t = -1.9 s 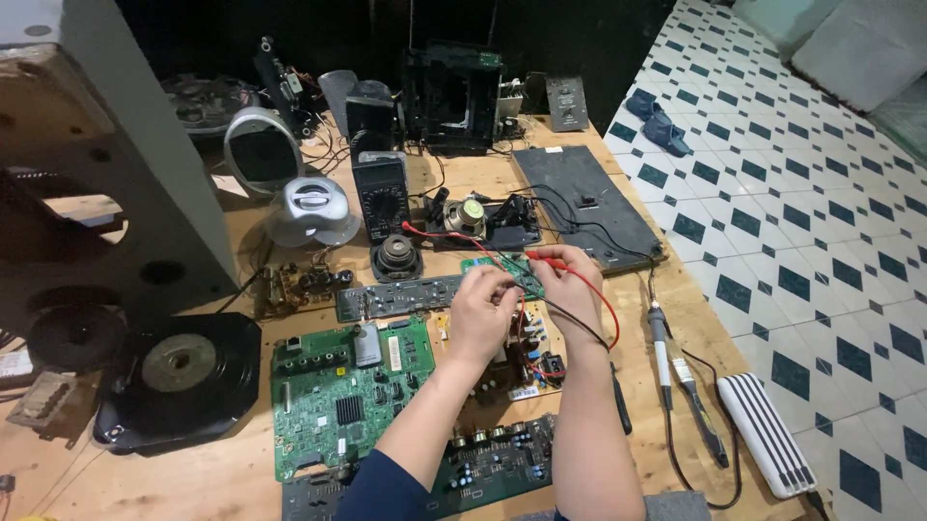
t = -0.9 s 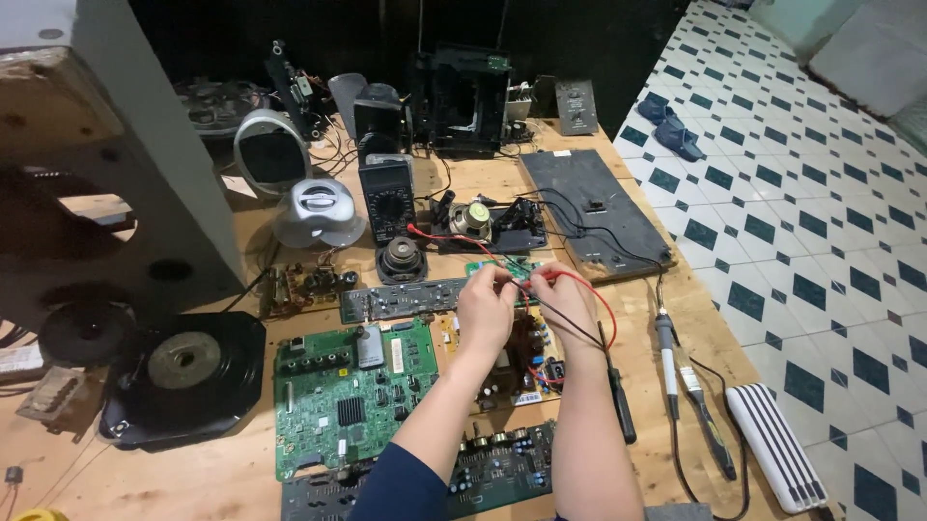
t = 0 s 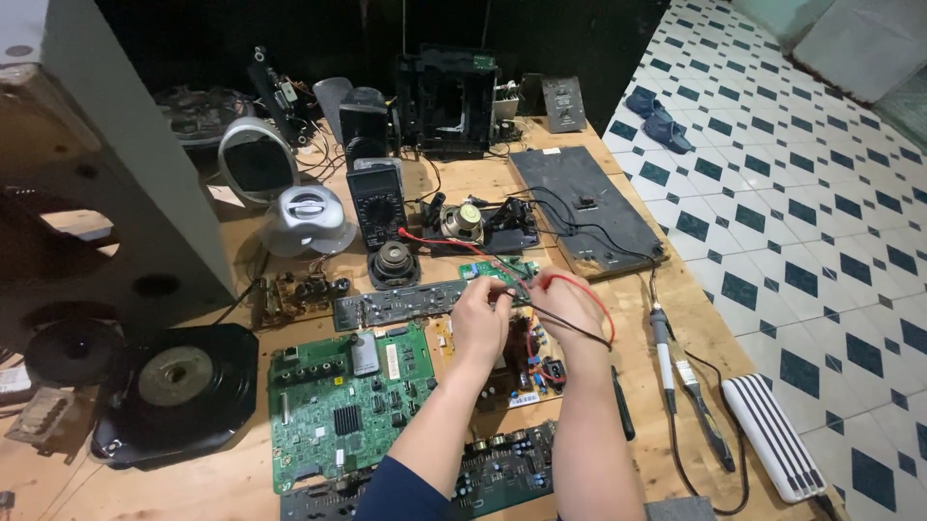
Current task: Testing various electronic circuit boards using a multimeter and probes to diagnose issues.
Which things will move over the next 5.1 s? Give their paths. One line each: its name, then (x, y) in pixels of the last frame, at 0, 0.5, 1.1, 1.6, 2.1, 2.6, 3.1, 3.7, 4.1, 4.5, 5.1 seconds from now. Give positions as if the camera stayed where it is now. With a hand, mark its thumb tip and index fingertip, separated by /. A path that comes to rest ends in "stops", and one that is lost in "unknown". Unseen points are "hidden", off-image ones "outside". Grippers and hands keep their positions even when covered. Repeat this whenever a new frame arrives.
red multimeter probe: (536, 282) (548, 276) (545, 277) (543, 281) (543, 282) (542, 281) (550, 287) (547, 279) (546, 282) (549, 283) (560, 280)
left hand: (510, 294)/(503, 290) (514, 297)/(510, 293) (518, 298)/(512, 293) (516, 297)/(512, 291) (519, 296)/(519, 287) (517, 299)/(517, 291) stops
right hand: (535, 288)/(528, 294) (539, 282)/(535, 282) (539, 283)/(532, 282) (536, 284)/(533, 289) (538, 286)/(532, 285) (540, 287)/(533, 286) (546, 290)/(538, 291) (546, 285)/(537, 281) (545, 287)/(537, 283) (546, 287)/(539, 282) (564, 287)/(550, 282)

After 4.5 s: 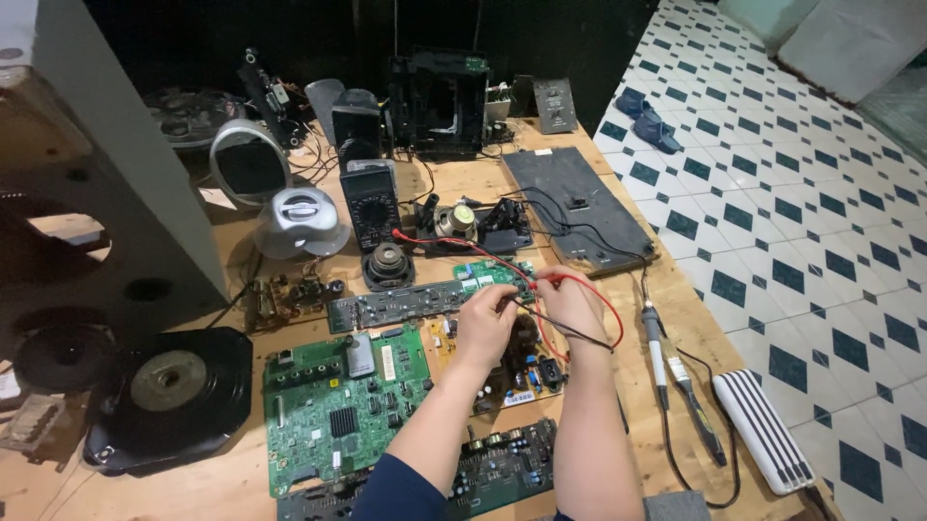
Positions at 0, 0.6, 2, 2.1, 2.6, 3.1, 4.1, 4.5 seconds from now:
black multimeter probe: (511, 298) (512, 298) (508, 295) (508, 295) (503, 289) (507, 267) (502, 275) (504, 276)
left hand: (516, 300)/(516, 290) (515, 303)/(518, 293) (510, 296)/(512, 289) (509, 297)/(512, 289) (508, 291)/(511, 279) (509, 272)/(513, 259) (507, 274)/(507, 265) (511, 276)/(511, 267)
right hand: (540, 286)/(533, 281) (558, 286)/(543, 281) (546, 279)/(541, 272) (552, 278)/(545, 273) (556, 275)/(550, 278) (550, 268)/(549, 258) (543, 269)/(538, 265) (544, 270)/(540, 263)

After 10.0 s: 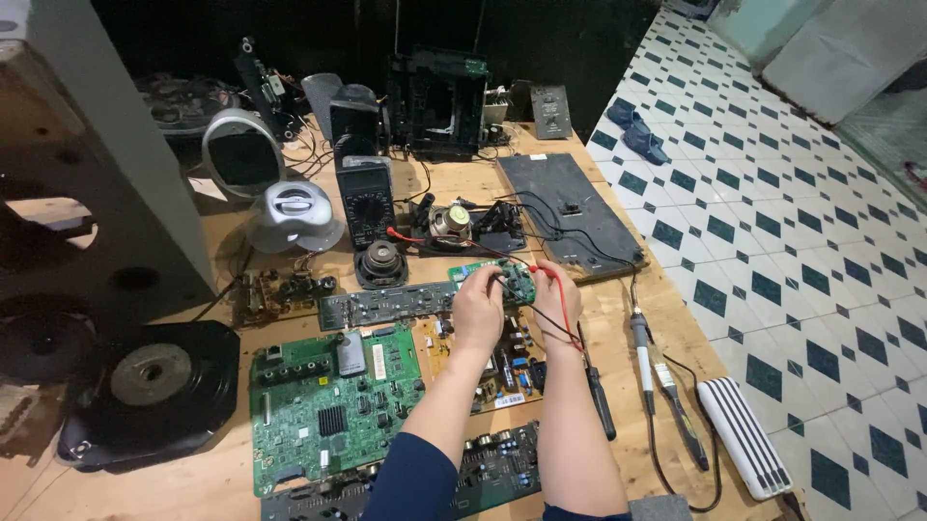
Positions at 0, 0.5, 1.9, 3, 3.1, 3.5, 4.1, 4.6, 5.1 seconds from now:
red multimeter probe: (536, 268) (539, 270) (559, 296) (530, 290) (522, 292) (482, 306) (456, 315) stops
black multimeter probe: (497, 278) (497, 277) (508, 258) (446, 300) (443, 303) (427, 298) (427, 303) stops
left hand: (495, 279)/(499, 271) (495, 280)/(499, 271) (525, 264)/(521, 259) (459, 307)/(460, 302) (455, 311)/(453, 300) (436, 306)/(435, 296) (438, 310)/(433, 303) stops
right hand: (540, 273)/(538, 265) (542, 268)/(539, 265) (552, 293)/(553, 316) (517, 292)/(525, 287) (509, 298)/(517, 291) (471, 324)/(475, 318) (446, 329)/(441, 321) stops

